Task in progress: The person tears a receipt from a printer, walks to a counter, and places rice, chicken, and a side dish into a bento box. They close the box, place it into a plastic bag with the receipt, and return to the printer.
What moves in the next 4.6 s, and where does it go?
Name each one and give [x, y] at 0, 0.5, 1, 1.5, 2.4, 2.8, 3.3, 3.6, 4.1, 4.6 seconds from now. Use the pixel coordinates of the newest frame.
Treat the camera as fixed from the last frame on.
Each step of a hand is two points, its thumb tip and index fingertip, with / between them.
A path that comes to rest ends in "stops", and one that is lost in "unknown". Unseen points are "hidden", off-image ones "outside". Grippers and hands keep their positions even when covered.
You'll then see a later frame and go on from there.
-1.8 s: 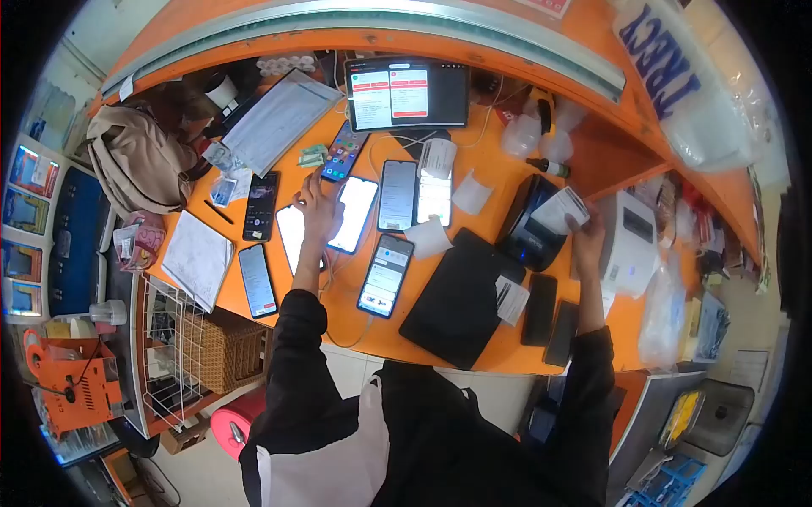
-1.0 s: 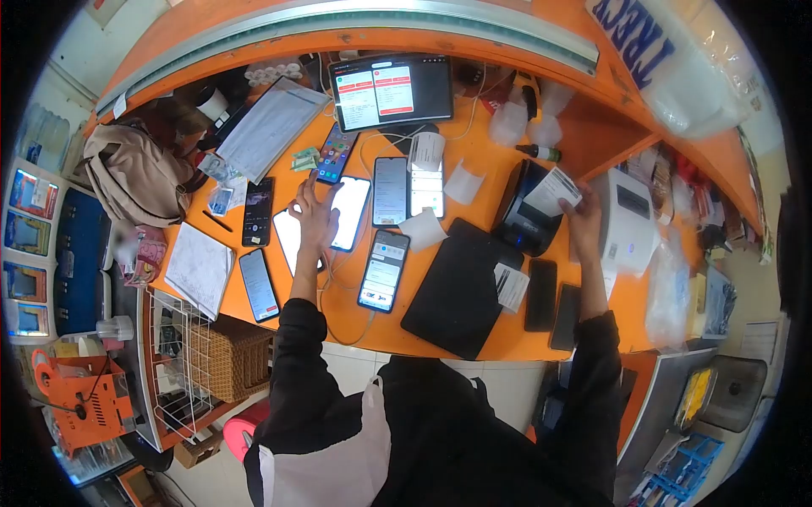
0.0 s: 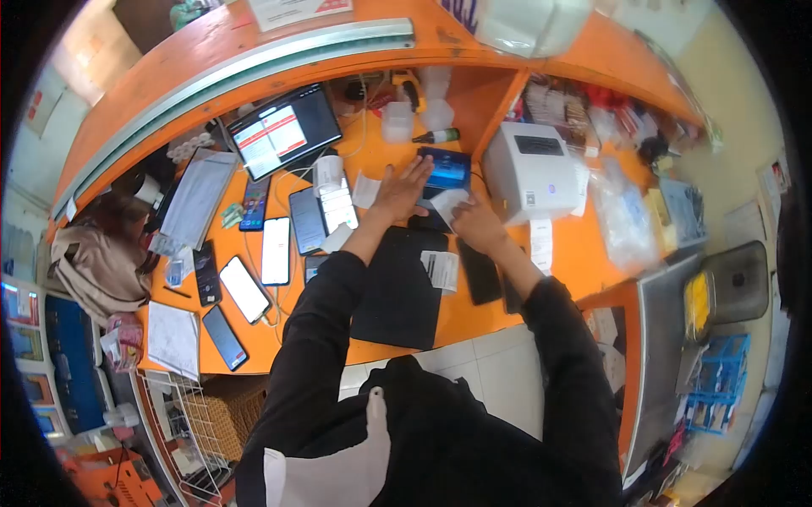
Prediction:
white printed receipt: [449, 204] [401, 98] [352, 60] [356, 68] [379, 56] hidden hidden hidden hidden hidden
left hand: [423, 214]/[430, 166] [396, 159]/[394, 147] [273, 136]/[286, 125] [334, 70]/[346, 47] [365, 67]/[360, 34] [658, 376]/[666, 354] [649, 474]/[648, 472] [660, 459]/[659, 458] [636, 481]/[642, 478] [628, 483]/[640, 479]
right hand: [460, 228]/[461, 226] [390, 73]/[395, 15] [343, 48]/[355, 43] [382, 72]/[368, 56] [513, 448]/[530, 438] [463, 489]/[466, 486] [541, 472]/[545, 469] [546, 506]/[549, 502] outside outside

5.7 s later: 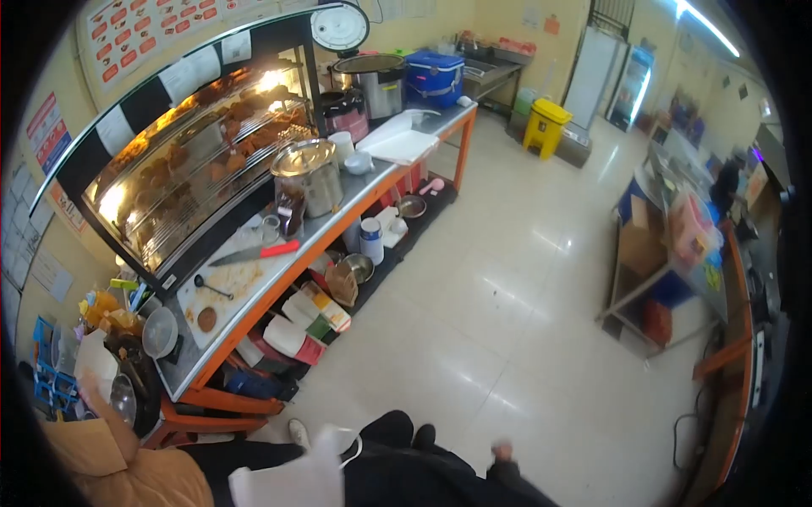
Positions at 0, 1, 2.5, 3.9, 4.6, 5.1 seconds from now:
round steel pot lid: [304, 157] [304, 157] [418, 102] [294, 108] [262, 170] hidden
white paper-wrapped rice ball: hidden hidden [318, 180] [347, 249] [307, 446] outside
left hand: [331, 408]/[331, 406] [446, 129]/[445, 129] [326, 190]/[317, 181] [347, 244]/[337, 258] [311, 426]/[297, 456] outside
right hand: [488, 454]/[491, 449] [433, 60]/[431, 58] [418, 112]/[419, 118] [305, 134]/[297, 131] [300, 428]/[284, 435] outside

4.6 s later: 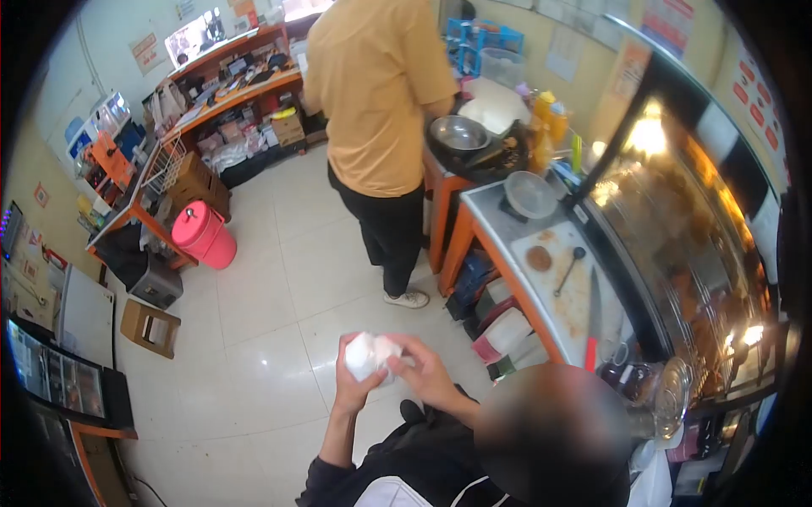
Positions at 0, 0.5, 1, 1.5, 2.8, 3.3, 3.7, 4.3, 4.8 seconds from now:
white paper-wrapped rice ball: [368, 356] [258, 197] [247, 132] [325, 96] [440, 80] [446, 73] [453, 87] [453, 82] [452, 91]
left hand: [387, 371]/[364, 337] [256, 196]/[261, 188] [253, 129]/[249, 124] [321, 89]/[329, 96] [397, 88]/[406, 87] stops
right hand: [388, 361]/[389, 336] [270, 191]/[272, 190] [258, 130]/[254, 126] [317, 90]/[329, 92] [435, 81]/[443, 72] [439, 73]/[450, 66] [448, 89]/[456, 78] [447, 84]/[454, 73] [446, 90]/[457, 83]

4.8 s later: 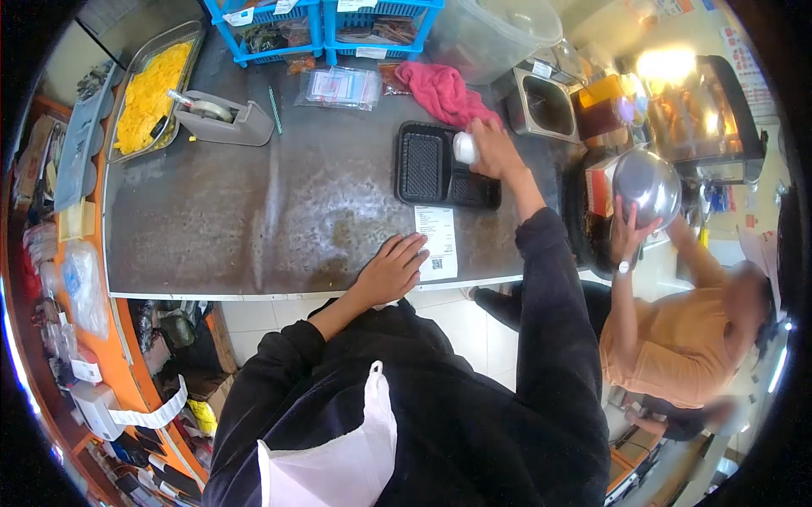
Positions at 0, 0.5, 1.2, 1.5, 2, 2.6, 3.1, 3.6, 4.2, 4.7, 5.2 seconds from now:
clear packet of green side dish: hidden hidden hidden hidden hidden hidden hidden hidden hidden [553, 132] [486, 181]
left hand: [417, 274]/[425, 253] [417, 275]/[426, 254] [417, 276]/[426, 255] [418, 277]/[426, 255] [418, 276]/[426, 254] [384, 280]/[388, 277] [420, 272]/[423, 266] [496, 16]/[499, 13] [470, 18]/[469, 15] [548, 111]/[562, 113] [438, 223]/[442, 214]
right hand: [478, 166]/[473, 130] [476, 166]/[473, 129] [461, 158]/[474, 127] [463, 158]/[476, 126] [442, 211]/[449, 187] [459, 290]/[462, 281] [462, 315]/[469, 300] [466, 300]/[477, 285] [479, 277]/[486, 263] [530, 227]/[552, 208] [495, 179]/[497, 169]

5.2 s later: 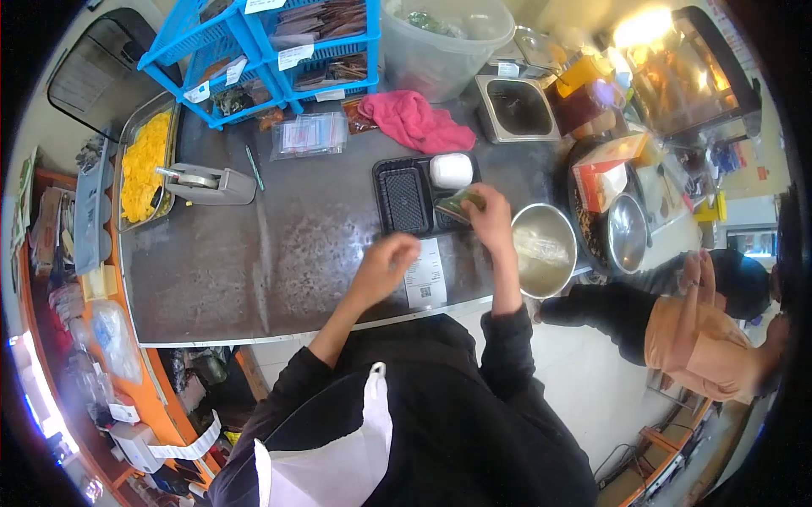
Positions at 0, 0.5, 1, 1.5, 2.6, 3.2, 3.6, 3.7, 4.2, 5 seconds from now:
green and orange sauce sachet: hidden hidden hidden hidden hidden hidden [256, 188] [331, 174] [542, 253] [481, 213]
left hand: [412, 257]/[416, 248] [417, 221]/[419, 211] [457, 193]/[460, 185] [332, 218]/[329, 214] [96, 270]/[97, 267] [74, 256]/[73, 253] [227, 196]/[228, 184] [276, 156]/[285, 155] outside [460, 192]/[466, 183]
right hand: [468, 201]/[469, 190] [469, 202]/[477, 195] [455, 218]/[459, 201] [458, 212]/[459, 195] [243, 221]/[240, 213] [308, 223]/[307, 215] [237, 210]/[234, 167] [312, 191]/[309, 164] [538, 259]/[541, 246] [502, 219]/[497, 213]

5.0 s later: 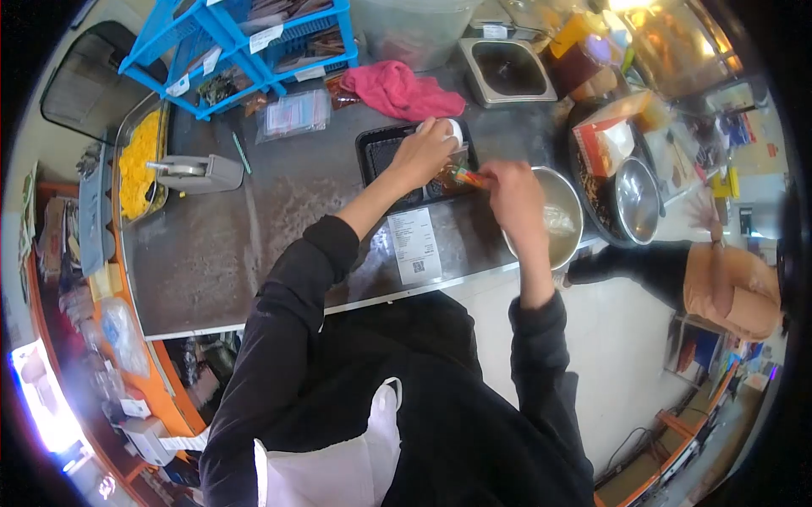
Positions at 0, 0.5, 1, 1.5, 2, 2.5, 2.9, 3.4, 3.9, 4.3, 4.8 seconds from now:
green and orange sauce sachet: [471, 177] [450, 179] [455, 178] [460, 177] [465, 176] [453, 178] stops
left hand: [448, 158]/[453, 147] [448, 152]/[452, 149] [445, 182]/[455, 169] [449, 180]/[452, 175] [449, 185]/[459, 173] [451, 200]/[458, 193] [533, 215]/[543, 206] [565, 271]/[568, 274] [384, 253]/[378, 245] [400, 255]/[386, 221] [400, 257]/[386, 219]
right hand: [493, 182]/[487, 176] [467, 168]/[467, 167] [472, 159]/[477, 146] [472, 181]/[470, 163] [451, 204]/[457, 183] [475, 300]/[483, 282] [585, 314]/[585, 307] [602, 292]/[600, 286] [492, 328]/[491, 319] [428, 261]/[434, 218] [441, 238]/[450, 197]

